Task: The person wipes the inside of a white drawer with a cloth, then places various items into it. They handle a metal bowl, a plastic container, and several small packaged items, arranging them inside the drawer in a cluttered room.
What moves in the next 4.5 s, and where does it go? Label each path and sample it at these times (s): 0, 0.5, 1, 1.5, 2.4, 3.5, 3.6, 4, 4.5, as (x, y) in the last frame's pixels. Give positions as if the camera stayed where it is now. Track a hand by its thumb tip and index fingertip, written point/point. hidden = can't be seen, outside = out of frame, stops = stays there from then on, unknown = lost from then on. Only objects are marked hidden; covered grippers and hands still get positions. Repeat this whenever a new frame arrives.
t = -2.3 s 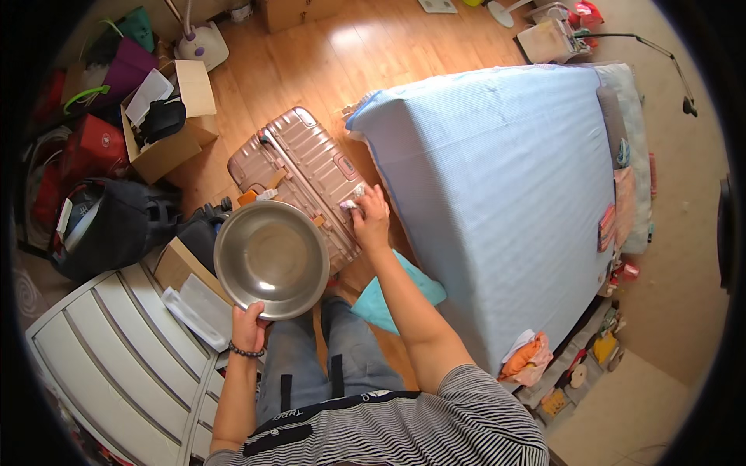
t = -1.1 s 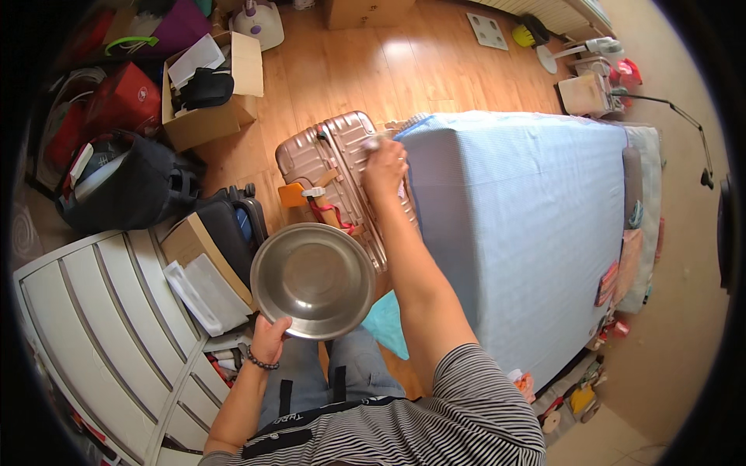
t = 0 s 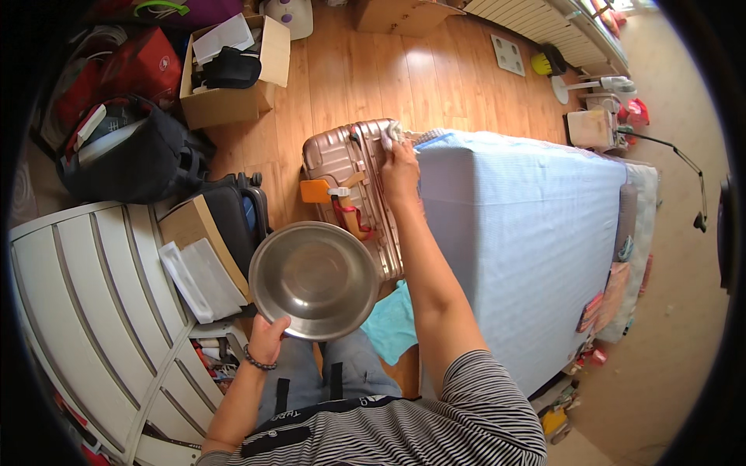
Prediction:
stainless steel bowl: (314, 281) (300, 281) (301, 283) (303, 280) (317, 271) (399, 195) (400, 195) (404, 194) (406, 196)
small white and purple cloth: (392, 135) (331, 149) (324, 147) (318, 158) (361, 163) (418, 241) (419, 241) (421, 242) (419, 247)
left hand: (287, 320)/(290, 304) (277, 320)/(275, 299) (278, 323)/(277, 303) (281, 322)/(278, 300) (290, 310)/(291, 293) (353, 202)/(343, 203) (356, 202)/(345, 201) (360, 199)/(351, 202) (364, 201)/(358, 194)
right hand: (385, 155)/(383, 147) (325, 170)/(318, 156) (315, 158)/(303, 148) (335, 170)/(325, 164) (371, 175)/(364, 167) (424, 208)/(419, 211) (423, 207)/(419, 209) (427, 211)/(423, 209) (427, 214)/(423, 212)

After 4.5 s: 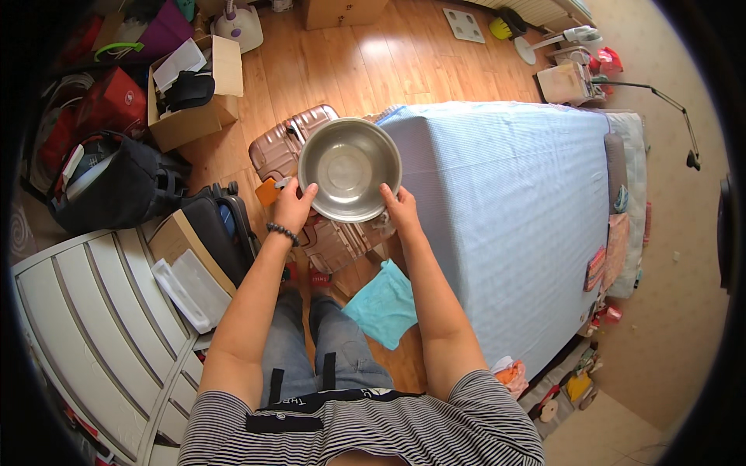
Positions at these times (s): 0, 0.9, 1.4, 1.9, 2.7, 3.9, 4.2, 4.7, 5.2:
stainless steel bowl: (350, 170) (366, 182) (314, 255) (118, 317) hidden hidden hidden hidden hidden
small white and purple cloth: (381, 220) (404, 238) (383, 283) (201, 303) (29, 235) hidden (102, 427) outside (183, 442)
left hand: (314, 184)/(309, 179) (322, 214)/(322, 204) (235, 363)/(234, 358) (211, 413)/(194, 404) (187, 420)/(174, 409) (158, 407)/(149, 396) (109, 434)/(95, 406) outside outside
right hand: (382, 185)/(380, 185) (406, 204)/(401, 205) (369, 252)/(373, 248) (151, 286)/(159, 266) unknown

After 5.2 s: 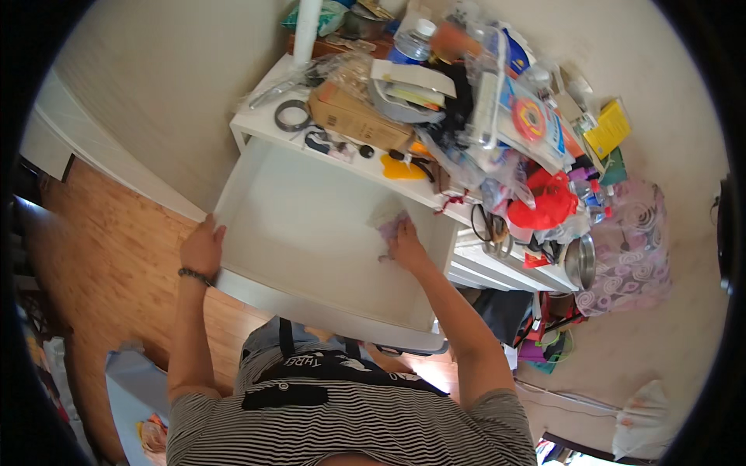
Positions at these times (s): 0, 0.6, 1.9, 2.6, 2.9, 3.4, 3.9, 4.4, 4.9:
small white and purple cloth: (390, 231) (295, 185) (329, 256) (336, 272) (265, 228) (342, 229) (406, 231) (398, 295) (366, 300)
right hand: (391, 237)/(402, 218) (264, 193)/(262, 185) (331, 286)/(319, 272) (348, 286)/(334, 282) (283, 247)/(269, 246) (412, 206)/(410, 198) (409, 240)/(406, 232) (403, 289)/(397, 282) (375, 293)/(363, 287)

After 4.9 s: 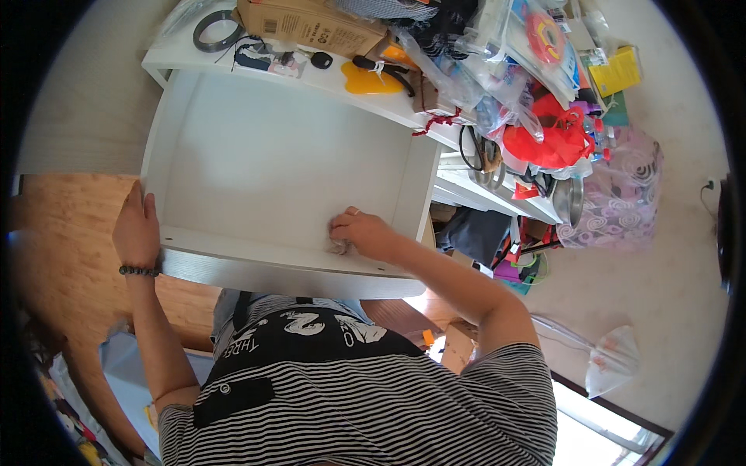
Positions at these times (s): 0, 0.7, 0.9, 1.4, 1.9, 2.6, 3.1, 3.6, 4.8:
small white and purple cloth: (338, 239) (332, 243) (341, 245) (377, 258) (381, 237) (409, 217) (380, 206) (391, 236) (386, 245)
left hand: (146, 195)/(137, 179) (142, 199)/(133, 182) (145, 195)/(136, 180) (145, 195)/(136, 179) (145, 197)/(135, 182) (149, 196)/(139, 181) (330, 225)/(335, 188) (380, 239)/(397, 228) (373, 250)/(380, 250)
right hand: (349, 229)/(334, 223) (362, 256)/(342, 252) (364, 258)/(351, 255) (384, 258)/(382, 255) (384, 242)/(377, 239) (417, 229)/(419, 220) (380, 217)/(371, 195) (420, 252)/(434, 236) (417, 251)/(422, 245)

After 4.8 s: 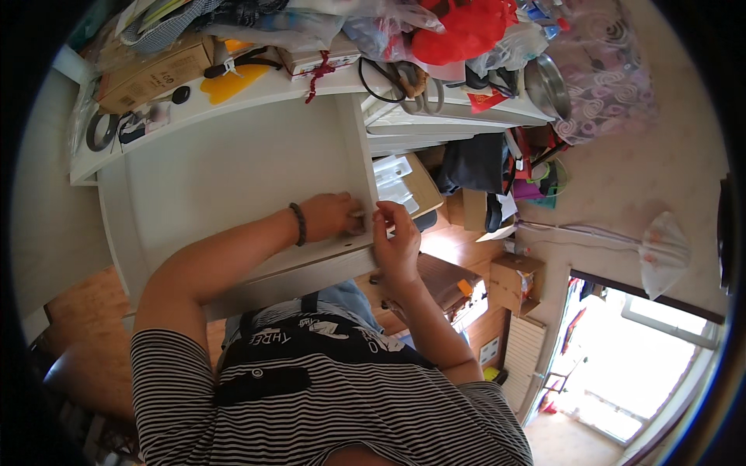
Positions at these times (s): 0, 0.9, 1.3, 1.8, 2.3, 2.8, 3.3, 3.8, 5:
small white and purple cloth: (357, 218) (254, 164) (266, 180) (291, 199) (249, 144) (282, 149) (300, 179) (330, 127) (177, 143)
left hand: (345, 229)/(353, 226) (256, 166)/(249, 159) (264, 172)/(263, 164) (289, 191)/(301, 187) (247, 149)/(247, 140) (273, 159)/(282, 149) (287, 191)/(295, 188) (321, 150)/(330, 142) (173, 147)/(172, 138)

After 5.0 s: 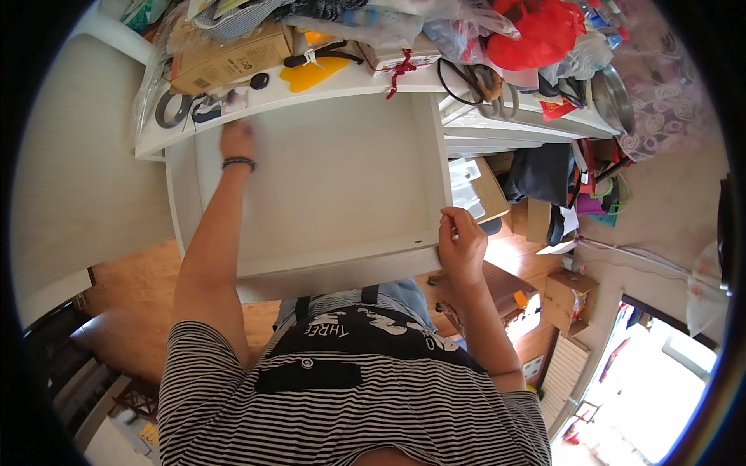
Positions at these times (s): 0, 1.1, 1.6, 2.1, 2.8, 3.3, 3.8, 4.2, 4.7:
small white and purple cloth: (248, 128) (347, 173) (205, 143) (359, 222) (274, 143) (251, 163) (235, 159) (306, 142) (410, 130)
left hand: (245, 132)/(243, 123) (334, 175)/(348, 168) (212, 142)/(213, 128) (350, 217)/(367, 217) (274, 145)/(283, 126) (244, 162)/(251, 145) (229, 176)/(229, 155) (240, 117)/(239, 102) (399, 149)/(413, 140)

